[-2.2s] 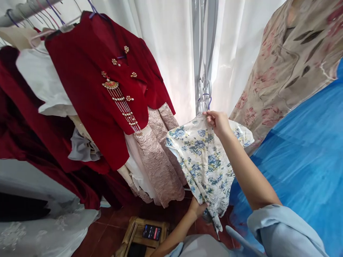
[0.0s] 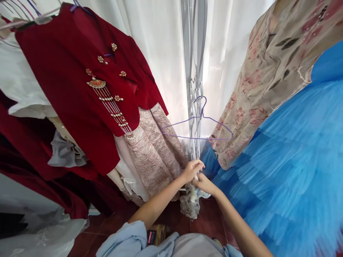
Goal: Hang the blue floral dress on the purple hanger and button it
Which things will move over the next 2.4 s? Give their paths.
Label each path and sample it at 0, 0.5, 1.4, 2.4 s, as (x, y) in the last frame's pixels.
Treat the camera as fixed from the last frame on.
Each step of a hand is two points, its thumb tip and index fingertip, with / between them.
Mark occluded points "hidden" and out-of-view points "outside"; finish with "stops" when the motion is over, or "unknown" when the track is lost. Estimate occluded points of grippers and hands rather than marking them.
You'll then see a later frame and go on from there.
blue floral dress: (190, 198) (240, 206) (246, 211) (219, 178)
left hand: (204, 164)/(204, 168) (191, 192)/(189, 195) (197, 186)/(192, 187) (193, 139)/(191, 142)
right hand: (189, 181)/(192, 183) (261, 184)/(262, 190) (278, 198)/(273, 202) (241, 145)/(239, 146)

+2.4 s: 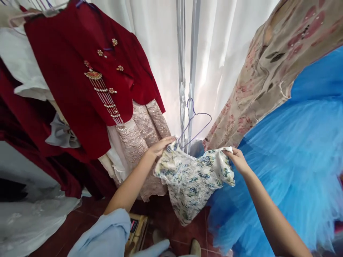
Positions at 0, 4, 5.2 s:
blue floral dress: (194, 178) (182, 160) (175, 152)
right hand: (222, 151)/(222, 152) (173, 174)/(177, 180) (175, 124)/(177, 130)

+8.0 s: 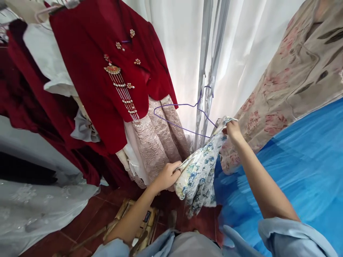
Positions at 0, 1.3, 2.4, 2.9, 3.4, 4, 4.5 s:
blue floral dress: (201, 171) (192, 149) hidden (189, 157) (193, 152) (196, 158) (199, 155)
purple wire hanger: (192, 114) (192, 114) hidden (203, 119) stops
left hand: (179, 171)/(176, 174) (186, 101)/(188, 101) unknown
right hand: (223, 122)/(219, 125) (220, 127)/(222, 134) (188, 230)/(184, 204) (196, 181)/(197, 179) (183, 176)/(186, 179) (192, 168)/(192, 175) (204, 109)/(203, 117)

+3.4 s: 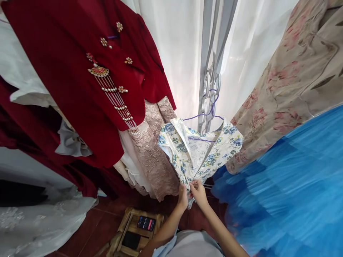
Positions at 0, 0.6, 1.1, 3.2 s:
blue floral dress: (197, 156) (202, 162) (206, 160) (194, 171)
left hand: (186, 182)/(189, 182) (200, 192)/(197, 186) (205, 196)/(204, 189) unknown
right hand: (190, 182)/(192, 184) (200, 174)/(199, 182) (212, 111)/(210, 119) (181, 167)/(182, 157)

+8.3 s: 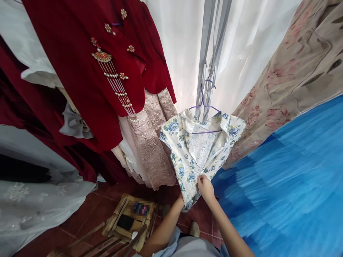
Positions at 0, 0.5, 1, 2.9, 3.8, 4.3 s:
blue floral dress: (198, 153) (201, 158) (195, 151) (200, 196) (183, 154) (189, 142)
right hand: (198, 178)/(199, 182) (201, 147)/(200, 153) (202, 109)/(200, 116) (201, 188)/(204, 189) (211, 119)/(215, 125) (220, 120)/(226, 126)

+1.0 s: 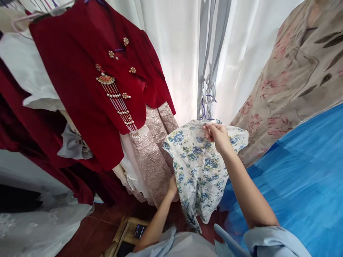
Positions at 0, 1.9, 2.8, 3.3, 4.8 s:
blue floral dress: (203, 166) (213, 216) (190, 169) (194, 155) (195, 165)
right hand: (206, 123)/(204, 129) (212, 207)/(216, 207) (215, 130)/(219, 136) (224, 131)/(230, 137) (198, 201)/(196, 200)

